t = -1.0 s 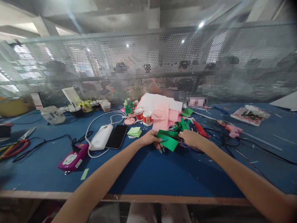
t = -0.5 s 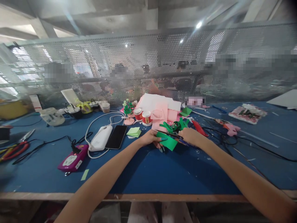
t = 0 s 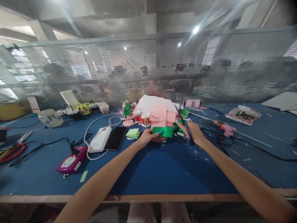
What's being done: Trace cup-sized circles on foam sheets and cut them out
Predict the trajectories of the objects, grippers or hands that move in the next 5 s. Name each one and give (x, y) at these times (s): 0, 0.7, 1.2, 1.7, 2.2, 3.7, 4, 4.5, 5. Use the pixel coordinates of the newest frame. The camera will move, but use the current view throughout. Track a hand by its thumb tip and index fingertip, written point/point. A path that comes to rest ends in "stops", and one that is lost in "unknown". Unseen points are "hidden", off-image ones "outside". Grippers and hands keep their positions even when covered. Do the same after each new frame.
blue-handled scissors: (187, 129) (180, 129) (179, 129) (179, 127) (183, 125) (182, 132) (179, 133) (186, 137) (185, 140)
green foam piece: (162, 132) (165, 134) (163, 134) (161, 130) (157, 127) (155, 127) (158, 129) (159, 129) (154, 123)
left hand: (160, 134)/(162, 134) (164, 137)/(162, 127) (163, 134)/(157, 129) (161, 133)/(163, 130) (159, 132)/(159, 129) (156, 131)/(157, 129) (159, 134)/(159, 132) (159, 132)/(153, 121) (154, 129)/(153, 110)
right hand: (177, 124)/(183, 136) (171, 134)/(170, 133) (169, 134)/(170, 132) (171, 129)/(172, 129) (179, 129)/(180, 129) (178, 134)/(182, 131) (175, 136)/(181, 134) (176, 140)/(184, 138) (170, 140)/(175, 140)

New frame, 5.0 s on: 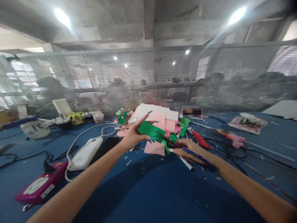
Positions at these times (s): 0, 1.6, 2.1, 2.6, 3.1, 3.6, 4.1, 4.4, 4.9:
blue-handled scissors: (189, 152) (183, 147) (176, 144) (178, 144) (169, 148) (173, 149) (175, 148) stops
green foam piece: (151, 131) (165, 111) (163, 99) (162, 108) (156, 105) (157, 105) (166, 113) stops
left hand: (151, 138)/(149, 115) (163, 117)/(164, 125) (158, 109)/(159, 117) (160, 113)/(158, 122) (154, 111)/(153, 121) (155, 111)/(152, 122) (164, 119)/(159, 129) stops
right hand: (170, 152)/(178, 153) (172, 140)/(178, 146) (164, 135)/(168, 143) (167, 136)/(175, 141) (160, 145)/(163, 148) (162, 142)/(166, 147) (165, 140)/(168, 147) (159, 150)/(165, 146) (163, 143)/(166, 153)

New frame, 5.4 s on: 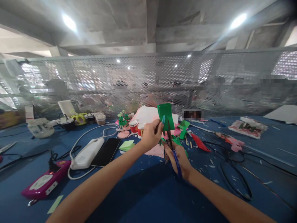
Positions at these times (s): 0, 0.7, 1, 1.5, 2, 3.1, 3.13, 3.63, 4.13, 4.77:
green foam piece: (166, 116) (166, 117) (166, 117) (166, 117) (165, 117) (160, 118) (160, 118) (167, 126) (167, 126) (163, 127)
left hand: (163, 123)/(159, 131) (164, 124)/(159, 132) (163, 124)/(159, 131) (163, 124)/(160, 131) (163, 123)/(161, 130) (156, 116)/(154, 126) (157, 117)/(155, 126) (164, 124)/(164, 132) (164, 123)/(165, 131) (161, 120)/(160, 128)

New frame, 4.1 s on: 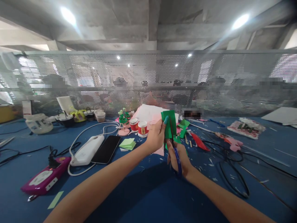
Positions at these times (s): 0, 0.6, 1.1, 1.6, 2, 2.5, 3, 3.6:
blue-handled scissors: (174, 147) (173, 148) (174, 147) (178, 142) (186, 134) (188, 130) (194, 133) (184, 130)
green foam piece: (169, 125) (165, 125) (169, 132) (167, 132) (162, 125) (158, 122) (155, 133) hidden
left hand: (166, 122)/(166, 129) (163, 118)/(162, 126) (167, 124)/(168, 130) (166, 122)/(167, 128) (166, 124)/(162, 119) (163, 124)/(160, 117) (159, 129)/(160, 126) (171, 156)/(176, 139)
right hand: (166, 140)/(165, 149) (164, 142)/(166, 153) (164, 145)/(167, 149) (170, 136)/(172, 148) (179, 129)/(181, 141) (188, 134)/(192, 137) (194, 137)/(198, 139) (185, 134)/(190, 138)

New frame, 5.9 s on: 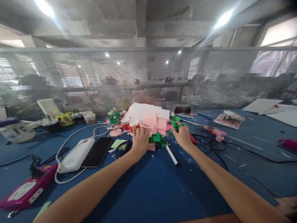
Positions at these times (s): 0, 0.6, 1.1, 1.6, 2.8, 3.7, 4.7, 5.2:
green foam piece: (155, 139) (155, 139) (155, 139) (155, 139) (148, 131) hidden hidden hidden
bunch of green foam scraps: (176, 125) (171, 131) (172, 126) (177, 112) (174, 125) stops
long pink foam strip: (150, 126) (150, 126) (150, 126) (150, 126) (150, 126) (150, 126) (150, 126) (147, 120)
left hand: (148, 136)/(148, 131) (158, 143)/(161, 139) (154, 139)/(158, 136) (152, 140)/(157, 137) (149, 132)/(149, 128) (158, 143)/(159, 138) (153, 147)/(157, 134) (153, 142)/(158, 130)
right hand: (174, 127)/(173, 124) (168, 135)/(170, 126) (173, 131)/(174, 125) (175, 110)/(176, 112) (151, 140)/(146, 140) (168, 118)/(174, 121) (165, 136)/(165, 133) (149, 119)/(153, 125)

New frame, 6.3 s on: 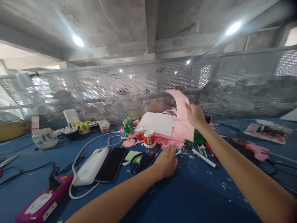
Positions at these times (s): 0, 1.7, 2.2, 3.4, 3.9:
blue-handled scissors: (144, 160) (138, 146) (135, 145) hidden (141, 150)
long pink foam strip: (183, 116) (183, 199) stops
white marker with black cap: (203, 157) (203, 157) (200, 153) (195, 149) (197, 154)
left hand: (176, 159)/(178, 148) (145, 135)/(144, 131) (139, 141)/(140, 144) unknown
right hand: (184, 103)/(182, 104) (184, 150)/(184, 146) (200, 157)/(195, 146) (193, 135)/(190, 149) (193, 139)/(188, 156)

